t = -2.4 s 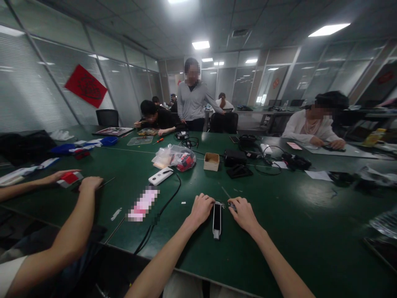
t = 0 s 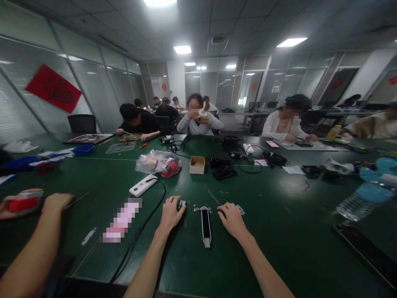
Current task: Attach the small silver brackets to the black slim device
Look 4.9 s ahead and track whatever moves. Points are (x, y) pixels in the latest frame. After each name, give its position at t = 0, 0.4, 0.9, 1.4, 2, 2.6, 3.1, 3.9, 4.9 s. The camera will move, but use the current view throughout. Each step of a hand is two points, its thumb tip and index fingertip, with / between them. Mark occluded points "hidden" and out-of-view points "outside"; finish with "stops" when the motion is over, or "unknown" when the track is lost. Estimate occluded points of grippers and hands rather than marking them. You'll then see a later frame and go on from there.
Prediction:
left hand: (183, 205)/(182, 197) (183, 206)/(182, 202) (194, 209)/(197, 206) (195, 210)/(198, 210) (198, 209)/(200, 210) (198, 208)/(201, 210) (198, 209)/(201, 210) (199, 210)/(201, 211) (195, 211)/(197, 206)

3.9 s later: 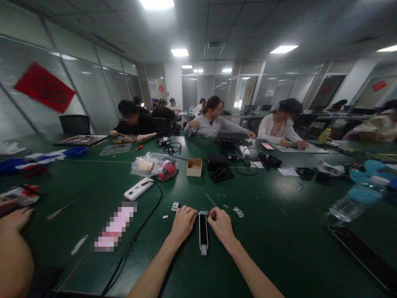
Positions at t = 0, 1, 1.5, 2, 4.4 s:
left hand: (196, 214)/(199, 215) (192, 215)/(195, 209) (191, 214)/(194, 215) (197, 216)/(203, 213) (175, 267)/(181, 257)
right hand: (212, 217)/(209, 216) (213, 216)/(207, 210) (214, 214)/(210, 215) (215, 215)/(214, 217) (239, 254)/(236, 254)

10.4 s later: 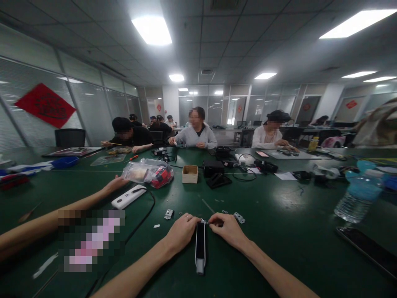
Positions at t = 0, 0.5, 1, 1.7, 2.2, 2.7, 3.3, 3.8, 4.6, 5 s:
left hand: (195, 223)/(202, 222) (195, 224)/(203, 222) (196, 226)/(202, 222) (183, 223)/(187, 217) (185, 223)/(187, 223) (191, 222)/(192, 223) (196, 221)/(195, 223) (198, 222)/(197, 221) (198, 225)/(199, 224) (197, 224)/(198, 225)

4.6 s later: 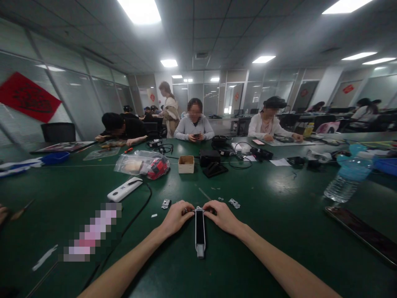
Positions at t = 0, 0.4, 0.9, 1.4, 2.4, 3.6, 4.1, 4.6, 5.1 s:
left hand: (194, 212)/(195, 211) (193, 212)/(194, 212) (193, 213)/(194, 212) (184, 209)/(186, 208) (183, 214)/(183, 214) (190, 209)/(193, 210) (188, 213)/(193, 211) stops

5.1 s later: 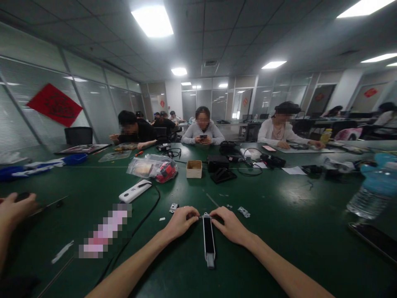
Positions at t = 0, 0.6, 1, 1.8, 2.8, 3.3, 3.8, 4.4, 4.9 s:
black slim device with silver frame: (208, 238) (207, 238) (207, 237) (207, 237) (206, 241) (205, 242) (204, 242) (200, 243) (191, 238)
right hand: (212, 219)/(209, 218) (211, 219)/(207, 217) (217, 220)/(208, 213) (213, 216)/(211, 217) (218, 217)/(216, 219) (218, 219)/(215, 221) (216, 219)/(213, 221) (216, 221)/(212, 223) (213, 228)/(208, 230)

